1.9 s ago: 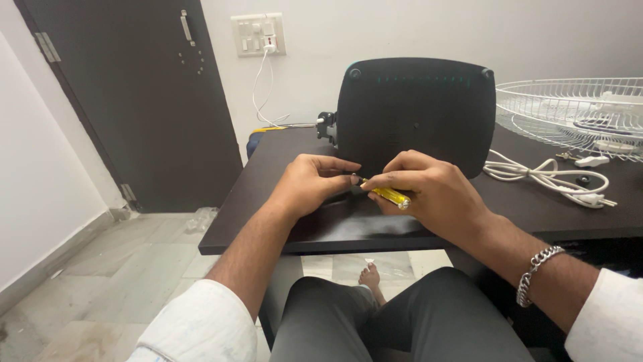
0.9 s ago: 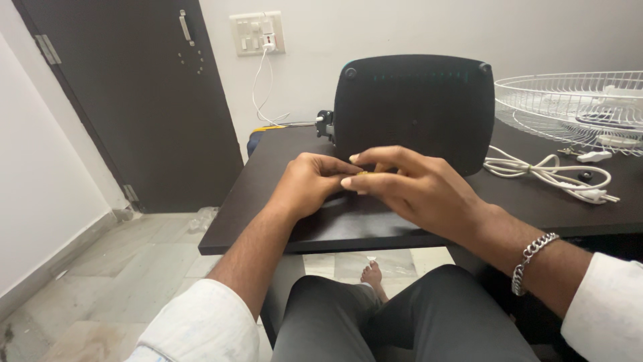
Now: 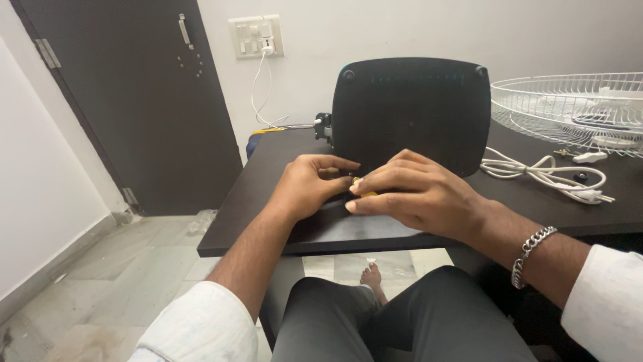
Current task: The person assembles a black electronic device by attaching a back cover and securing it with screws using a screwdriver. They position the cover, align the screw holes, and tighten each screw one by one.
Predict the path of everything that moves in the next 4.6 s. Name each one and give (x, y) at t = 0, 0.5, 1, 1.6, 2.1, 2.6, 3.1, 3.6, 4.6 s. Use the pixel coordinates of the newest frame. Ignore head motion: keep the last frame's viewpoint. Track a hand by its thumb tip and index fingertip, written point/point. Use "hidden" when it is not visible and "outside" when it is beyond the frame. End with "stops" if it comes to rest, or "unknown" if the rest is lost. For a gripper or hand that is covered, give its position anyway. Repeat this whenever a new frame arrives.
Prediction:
right hand: (366, 208)/(350, 207) (376, 200)/(354, 201) (370, 209)/(348, 209) (372, 214)/(351, 204) (371, 207)/(350, 198) (373, 205)/(350, 191) (367, 213)/(348, 203) (374, 209)/(346, 190) (367, 205)/(361, 197)

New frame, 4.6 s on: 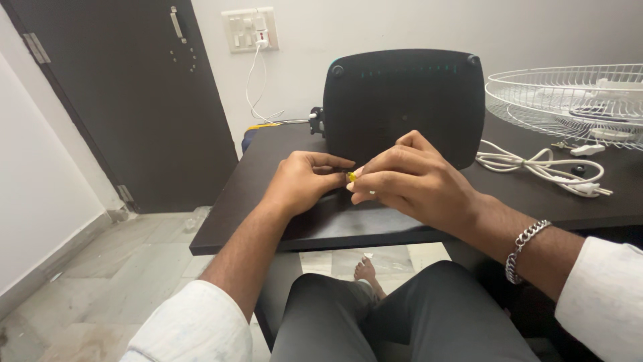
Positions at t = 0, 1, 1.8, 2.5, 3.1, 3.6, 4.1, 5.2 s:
right hand: (363, 200)/(357, 192) (357, 194)/(341, 185) (364, 197)/(342, 187) (356, 198)/(352, 189) (373, 196)/(337, 170) (375, 188)/(338, 187) (361, 203)/(361, 186) (362, 199)/(356, 182)

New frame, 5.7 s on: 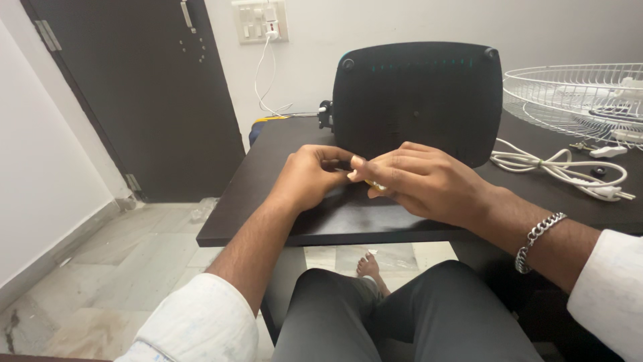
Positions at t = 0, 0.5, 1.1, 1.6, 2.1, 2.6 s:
yellow-handled screwdriver: (373, 183) hidden hidden (360, 187) (360, 192) (397, 166)
right hand: (384, 186)/(355, 162) (377, 200)/(350, 200) (378, 202)/(351, 201) (373, 202)/(344, 201) (366, 198)/(358, 195) (384, 177)/(383, 159)

